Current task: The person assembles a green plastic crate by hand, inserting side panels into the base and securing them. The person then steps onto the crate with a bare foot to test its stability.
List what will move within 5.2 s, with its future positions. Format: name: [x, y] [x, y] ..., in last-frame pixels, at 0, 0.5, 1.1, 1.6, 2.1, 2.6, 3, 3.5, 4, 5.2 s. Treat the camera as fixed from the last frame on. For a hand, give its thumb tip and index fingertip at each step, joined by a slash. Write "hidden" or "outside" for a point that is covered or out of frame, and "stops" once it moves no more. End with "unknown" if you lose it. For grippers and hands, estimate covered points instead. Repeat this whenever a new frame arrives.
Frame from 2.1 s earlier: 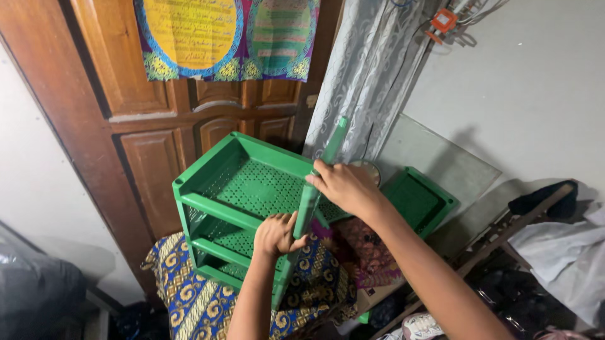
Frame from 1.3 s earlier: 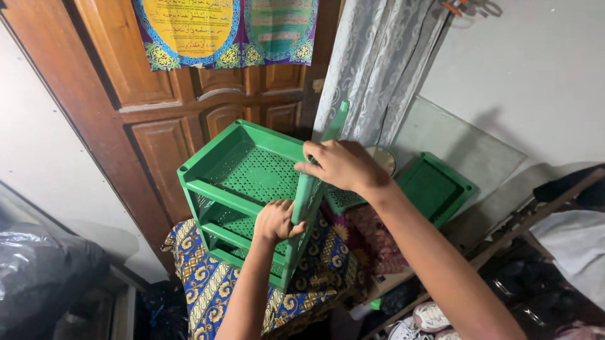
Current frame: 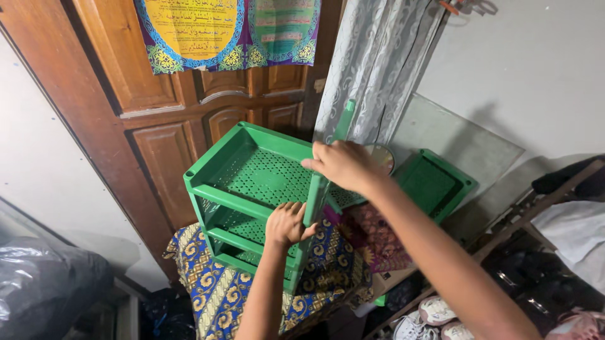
right hand: [310, 166]/[329, 168] [320, 163]/[331, 161] [314, 170]/[322, 158] [310, 155]/[318, 151] [313, 166]/[326, 159] [320, 162]/[335, 152] [316, 171]/[324, 158] [315, 165]/[333, 158] [317, 166]/[333, 160] [317, 163]/[329, 157]

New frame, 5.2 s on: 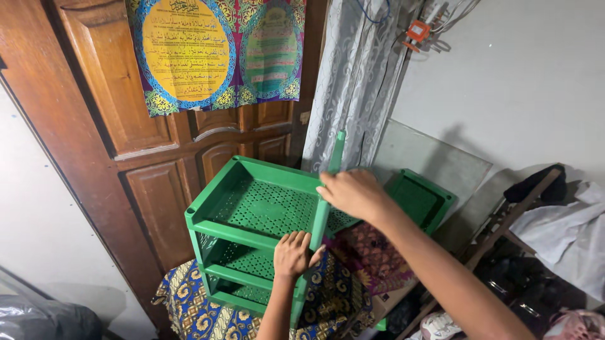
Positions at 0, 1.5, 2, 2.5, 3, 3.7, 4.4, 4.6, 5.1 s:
right hand: [316, 189]/[326, 182] [319, 181]/[330, 177] [318, 193]/[339, 193] [320, 191]/[328, 183] [323, 199]/[339, 189] [322, 185]/[329, 184] [324, 184]/[334, 181] [322, 188]/[332, 184] [320, 197]/[331, 192]

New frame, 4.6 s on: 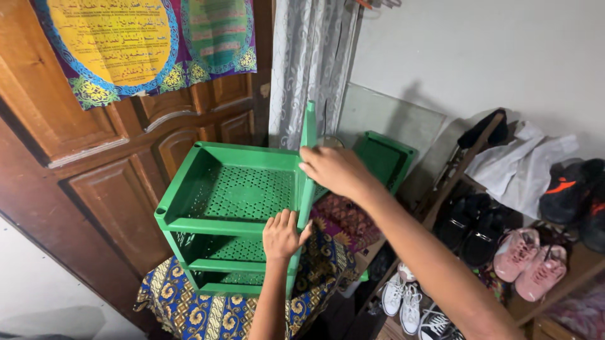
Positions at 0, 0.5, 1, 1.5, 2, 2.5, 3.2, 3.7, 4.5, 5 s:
green perforated side panel: [307, 165] [307, 171] [307, 167] [306, 164] [309, 160] [307, 161] [305, 162] [308, 162] [311, 160] [320, 155]
green three-tier plastic rack: [232, 219] [235, 217] [235, 220] [234, 216] [234, 210] [234, 210] [235, 210] [237, 210] [237, 218] [243, 212]
right hand: [301, 162]/[310, 157] [300, 172]/[311, 165] [302, 156]/[307, 150] [294, 167]/[304, 163] [296, 163]/[305, 155] [293, 162]/[306, 159] [295, 169]/[303, 165] [302, 149]/[312, 150] [297, 159]/[309, 155] [300, 145]/[310, 144]

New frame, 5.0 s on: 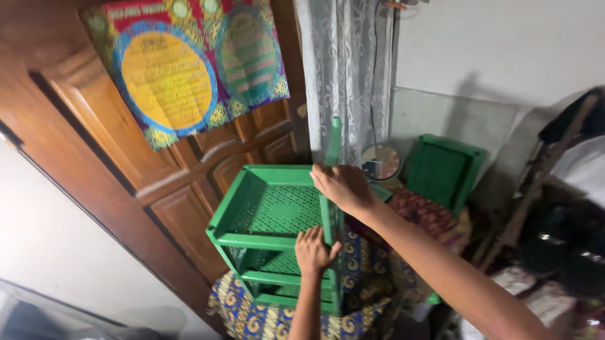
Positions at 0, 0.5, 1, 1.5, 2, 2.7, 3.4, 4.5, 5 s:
green perforated side panel: [332, 184] [333, 179] [340, 187] [345, 185] [350, 176] [341, 181] [319, 206] [306, 213] [310, 208]
green three-tier plastic rack: [274, 236] [275, 230] [286, 232] [303, 232] [303, 230] [301, 231] [297, 232] [283, 247] [290, 241]
left hand: [344, 240]/[322, 235] [337, 238]/[320, 232] [338, 244]/[323, 242] [338, 248]/[321, 246] [336, 250]/[321, 247] [332, 247]/[316, 247] [295, 265]/[281, 262] [280, 261]/[268, 259] [282, 260]/[271, 258]
right hand: [312, 176]/[321, 174] [307, 192]/[319, 181] [307, 190]/[318, 191] [316, 212]/[314, 199] [315, 196]/[319, 190] [290, 201]/[298, 199] [254, 235]/[255, 221] [229, 210]/[245, 208] [240, 233]/[252, 218]

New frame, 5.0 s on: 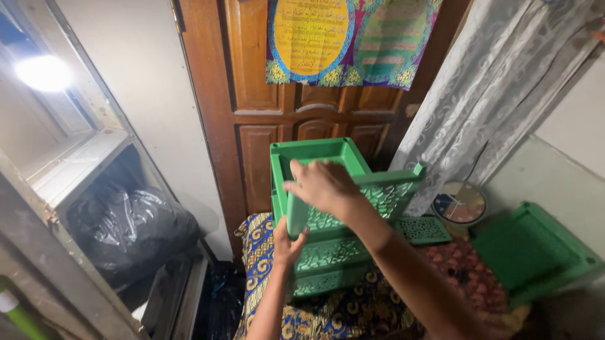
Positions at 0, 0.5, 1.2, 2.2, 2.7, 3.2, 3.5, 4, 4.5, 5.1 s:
green perforated side panel: [354, 200] [344, 198] [344, 195] [340, 204] [337, 197] [339, 198] [341, 198] [339, 201] stops
green three-tier plastic rack: [321, 217] [313, 215] [307, 204] [306, 213] stops
right hand: [285, 185]/[300, 179] [285, 168]/[299, 171] [284, 182]/[301, 182] [290, 168]/[303, 169] [285, 176]/[298, 178] [302, 163]/[312, 170] [300, 163]/[310, 169] [297, 174]/[306, 177] [288, 180]/[302, 181] [284, 177]/[297, 182]

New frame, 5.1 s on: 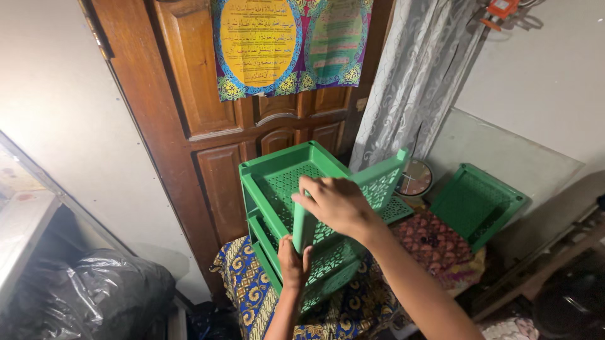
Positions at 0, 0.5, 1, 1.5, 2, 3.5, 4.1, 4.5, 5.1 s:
right hand: [288, 194]/[301, 196] [297, 177]/[309, 183] [296, 190]/[307, 194] [291, 197]/[304, 195] [298, 186]/[312, 191] [296, 188]/[312, 192] [307, 186]/[317, 190] [295, 196]/[304, 192] [295, 195]/[307, 193]

